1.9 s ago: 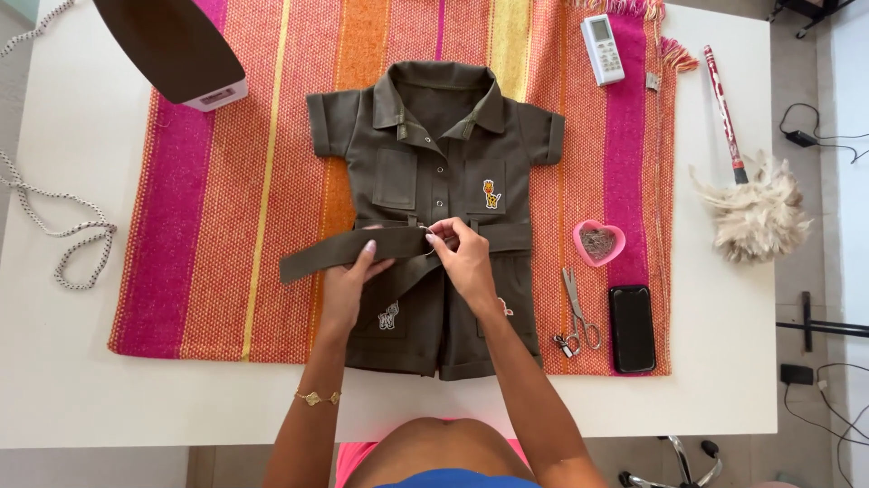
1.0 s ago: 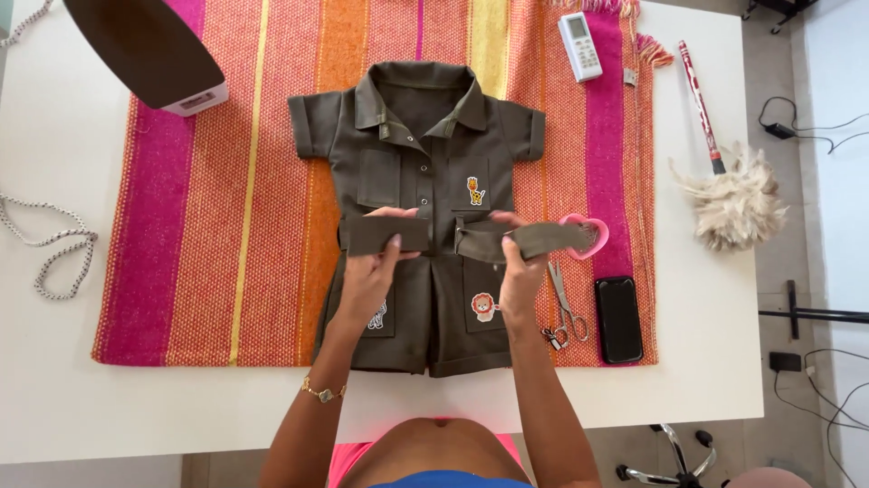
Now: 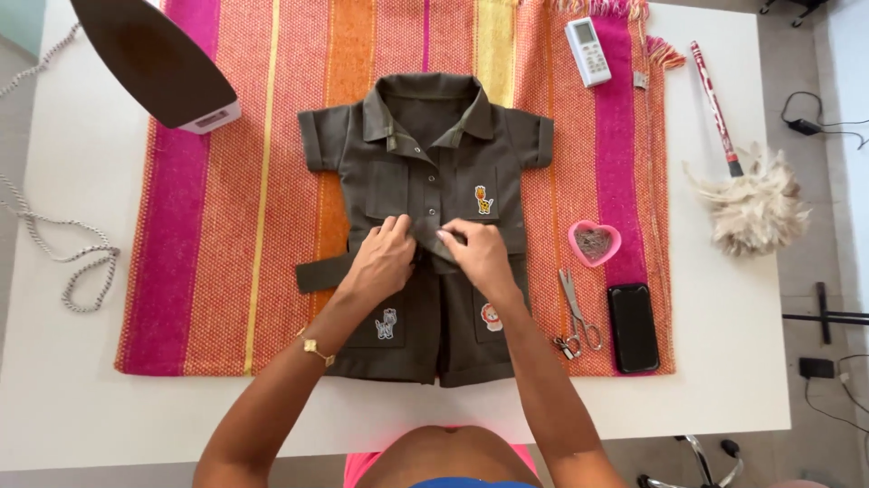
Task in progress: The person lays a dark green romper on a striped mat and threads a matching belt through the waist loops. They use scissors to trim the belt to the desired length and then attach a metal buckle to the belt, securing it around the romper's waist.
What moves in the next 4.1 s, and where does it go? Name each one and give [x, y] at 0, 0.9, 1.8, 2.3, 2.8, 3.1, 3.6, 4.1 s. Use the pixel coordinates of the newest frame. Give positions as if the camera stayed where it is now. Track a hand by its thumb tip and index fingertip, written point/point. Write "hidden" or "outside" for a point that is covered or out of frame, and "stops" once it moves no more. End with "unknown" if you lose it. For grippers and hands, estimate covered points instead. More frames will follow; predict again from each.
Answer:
left hand: [409, 266]/[407, 247] [405, 263]/[391, 244] [378, 257]/[374, 261] [335, 246]/[338, 251] [488, 283]/[482, 289] [412, 246]/[427, 245] [428, 251]/[426, 235] [445, 255]/[438, 237]
right hand: [441, 235]/[438, 232] [415, 244]/[409, 242] [394, 274]/[386, 246] [425, 267]/[433, 215] [440, 251]/[446, 248] [450, 252]/[450, 248] stops

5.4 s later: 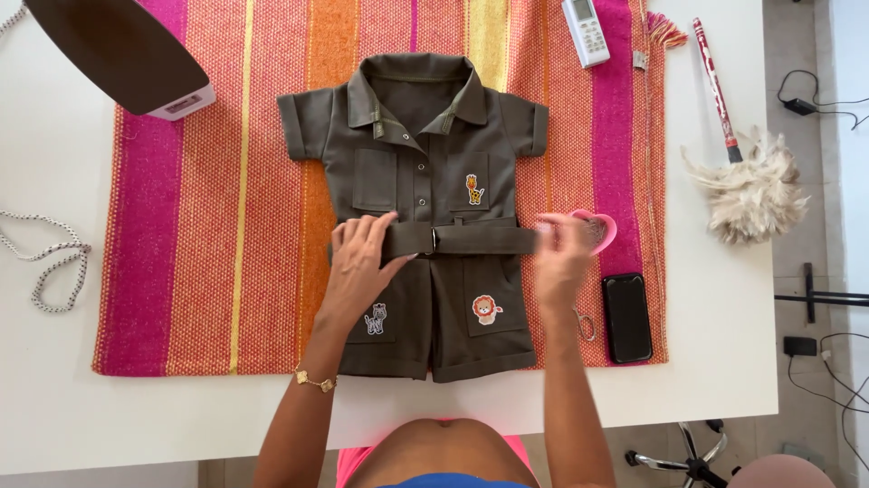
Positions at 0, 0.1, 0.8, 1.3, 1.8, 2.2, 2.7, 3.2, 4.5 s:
left hand: [405, 258]/[394, 214] [402, 259]/[400, 218] [374, 262]/[352, 239] [432, 275]/[427, 222] [428, 253]/[425, 224] [428, 256]/[411, 221] [392, 249]/[375, 250] [384, 302]/[391, 285] [404, 337]/[410, 349]
right hand: [534, 224]/[537, 217] [473, 233]/[473, 217] [470, 233]/[468, 229] [436, 234]/[456, 223] [454, 235]/[462, 228] [457, 234]/[470, 232] [475, 237]/[489, 237] [401, 303]/[398, 288] [431, 309]/[441, 265]

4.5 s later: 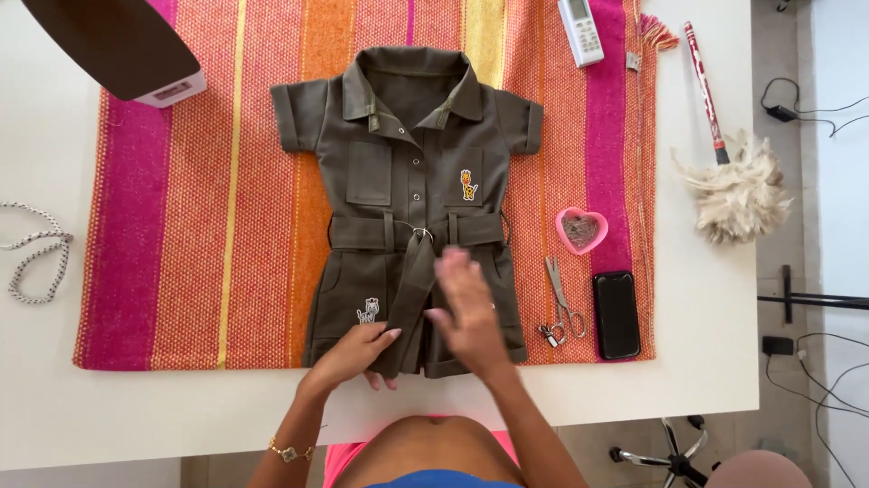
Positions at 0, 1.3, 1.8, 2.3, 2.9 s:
dark green romper: [413, 205] [413, 205] [430, 154] hidden hidden
dark green fabric belt with metal rings: [420, 241] [419, 235] [446, 288] hidden hidden
left hand: [399, 333]/[405, 346] [313, 185]/[333, 184] [201, 84]/[186, 44] unknown
right hand: [429, 305]/[439, 261] [518, 185]/[522, 176] [694, 60]/[677, 76] unknown

